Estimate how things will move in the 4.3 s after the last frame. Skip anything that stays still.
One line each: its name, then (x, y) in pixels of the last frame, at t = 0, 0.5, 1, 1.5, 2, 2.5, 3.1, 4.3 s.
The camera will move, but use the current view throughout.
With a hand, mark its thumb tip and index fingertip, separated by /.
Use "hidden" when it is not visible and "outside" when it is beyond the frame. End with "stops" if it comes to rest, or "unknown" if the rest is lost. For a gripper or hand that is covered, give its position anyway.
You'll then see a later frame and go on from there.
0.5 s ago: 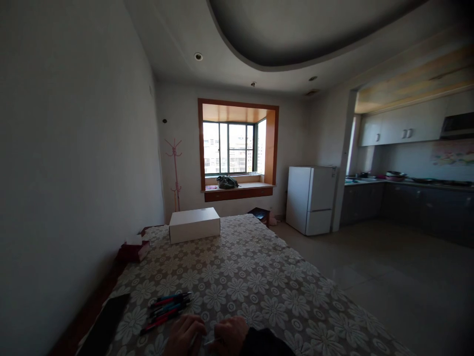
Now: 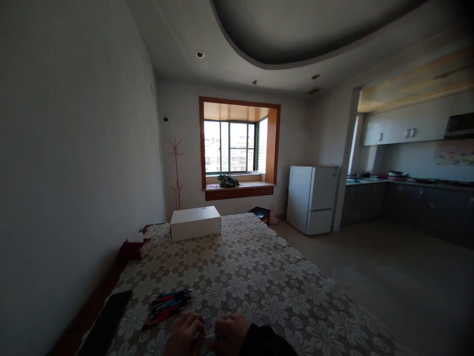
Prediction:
dark pen grip section: (196, 335) (196, 339) (195, 338) (195, 339) (193, 340) (194, 339) (193, 342) (191, 343)
left hand: (202, 338)/(203, 341) (198, 341)/(202, 343) (194, 349)/(201, 345) (189, 354)/(199, 344) (189, 354)/(199, 344) outside/(199, 342) outside/(200, 344) (189, 352)/(200, 343)
right hand: (212, 352)/(217, 341) (227, 328)/(219, 324) (220, 336)/(216, 327) (218, 336)/(215, 333) (218, 336)/(215, 331) (222, 328)/(215, 320) (226, 304)/(222, 307) (226, 300)/(226, 301)

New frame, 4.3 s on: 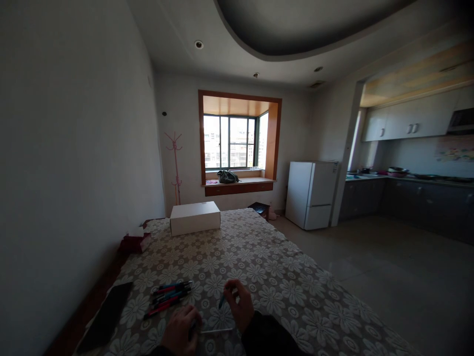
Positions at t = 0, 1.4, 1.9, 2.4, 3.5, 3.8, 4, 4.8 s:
dark pen grip section: (191, 330) (191, 331) (192, 329) (191, 325) (191, 319) stops
left hand: (190, 338)/(200, 330) (191, 339)/(201, 329) (187, 346)/(199, 329) (186, 345)/(197, 322) (184, 338)/(196, 320) (184, 325)/(195, 318) (187, 315)/(195, 317) (185, 321)/(196, 315)
right hand: (225, 290)/(225, 291) (223, 301)/(221, 297) (223, 300)/(221, 298) (223, 302)/(221, 297) (223, 302)/(220, 300) (223, 300)/(220, 297) (223, 299)/(221, 294) (222, 301)/(220, 300)

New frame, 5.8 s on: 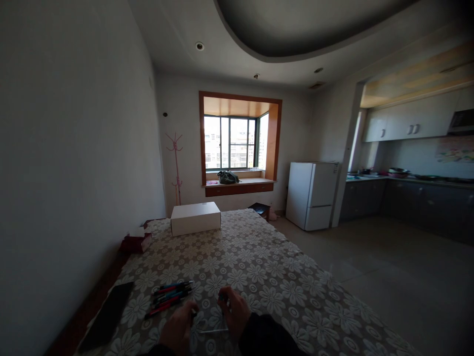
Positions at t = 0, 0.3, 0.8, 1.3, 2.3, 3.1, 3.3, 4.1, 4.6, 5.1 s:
thin white pen refill: (214, 331) (214, 331) (214, 331) (214, 331) (214, 331) (214, 331) (212, 331) (207, 326) stops
dark pen grip section: (193, 315) (192, 316) (192, 315) (193, 315) (193, 315) (191, 314) (191, 318) (193, 325) (194, 325) hidden
left hand: (186, 321)/(196, 315) (187, 319)/(197, 315) (187, 320)/(197, 316) (187, 320)/(197, 316) (189, 318)/(197, 316) (184, 324)/(197, 313) (196, 316)/(198, 319) (199, 329)/(200, 331) (200, 328)/(201, 328) (193, 320)/(197, 325)
right hand: (222, 302)/(220, 300) (222, 303)/(220, 300) (222, 302)/(220, 299) (222, 301)/(219, 299) (224, 299)/(219, 297) (215, 324)/(212, 315) (216, 329)/(214, 323) (215, 331)/(213, 326) (214, 329)/(214, 325) (218, 327)/(215, 323)

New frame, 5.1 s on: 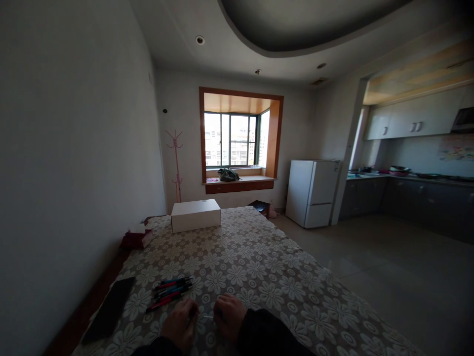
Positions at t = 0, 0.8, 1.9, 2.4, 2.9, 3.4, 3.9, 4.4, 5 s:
left hand: (195, 314)/(198, 319) (195, 317)/(203, 320) (200, 317)/(205, 322) (201, 323)/(206, 319) (201, 322)/(204, 320) (203, 315)/(201, 321) (203, 314)/(203, 320) (203, 316)/(205, 320) (202, 323)/(203, 323)
right hand: (219, 322)/(216, 318) (219, 318)/(216, 314) (217, 319)/(215, 315) (212, 326)/(210, 323) stops

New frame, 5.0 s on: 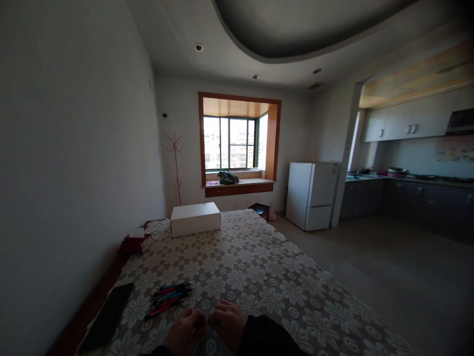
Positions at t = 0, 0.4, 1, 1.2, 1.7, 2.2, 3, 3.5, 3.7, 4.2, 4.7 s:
left hand: (201, 330)/(202, 331) (205, 332)/(204, 334) (206, 329)/(205, 332) (202, 324)/(202, 328) (202, 323)/(201, 327) (198, 317)/(199, 320) (200, 319)/(200, 324) (202, 323)/(202, 328) (202, 324)/(202, 329) (203, 326)/(202, 331) (202, 329)/(203, 328)
right hand: (211, 327)/(208, 328) (211, 332)/(210, 328) (211, 329)/(210, 329) (213, 329)/(211, 323) (215, 324)/(213, 320) (215, 317)/(215, 314) (213, 318)/(214, 320) (213, 330)/(211, 318) (215, 332)/(211, 320) (211, 331)/(208, 325) (212, 331)/(208, 325)

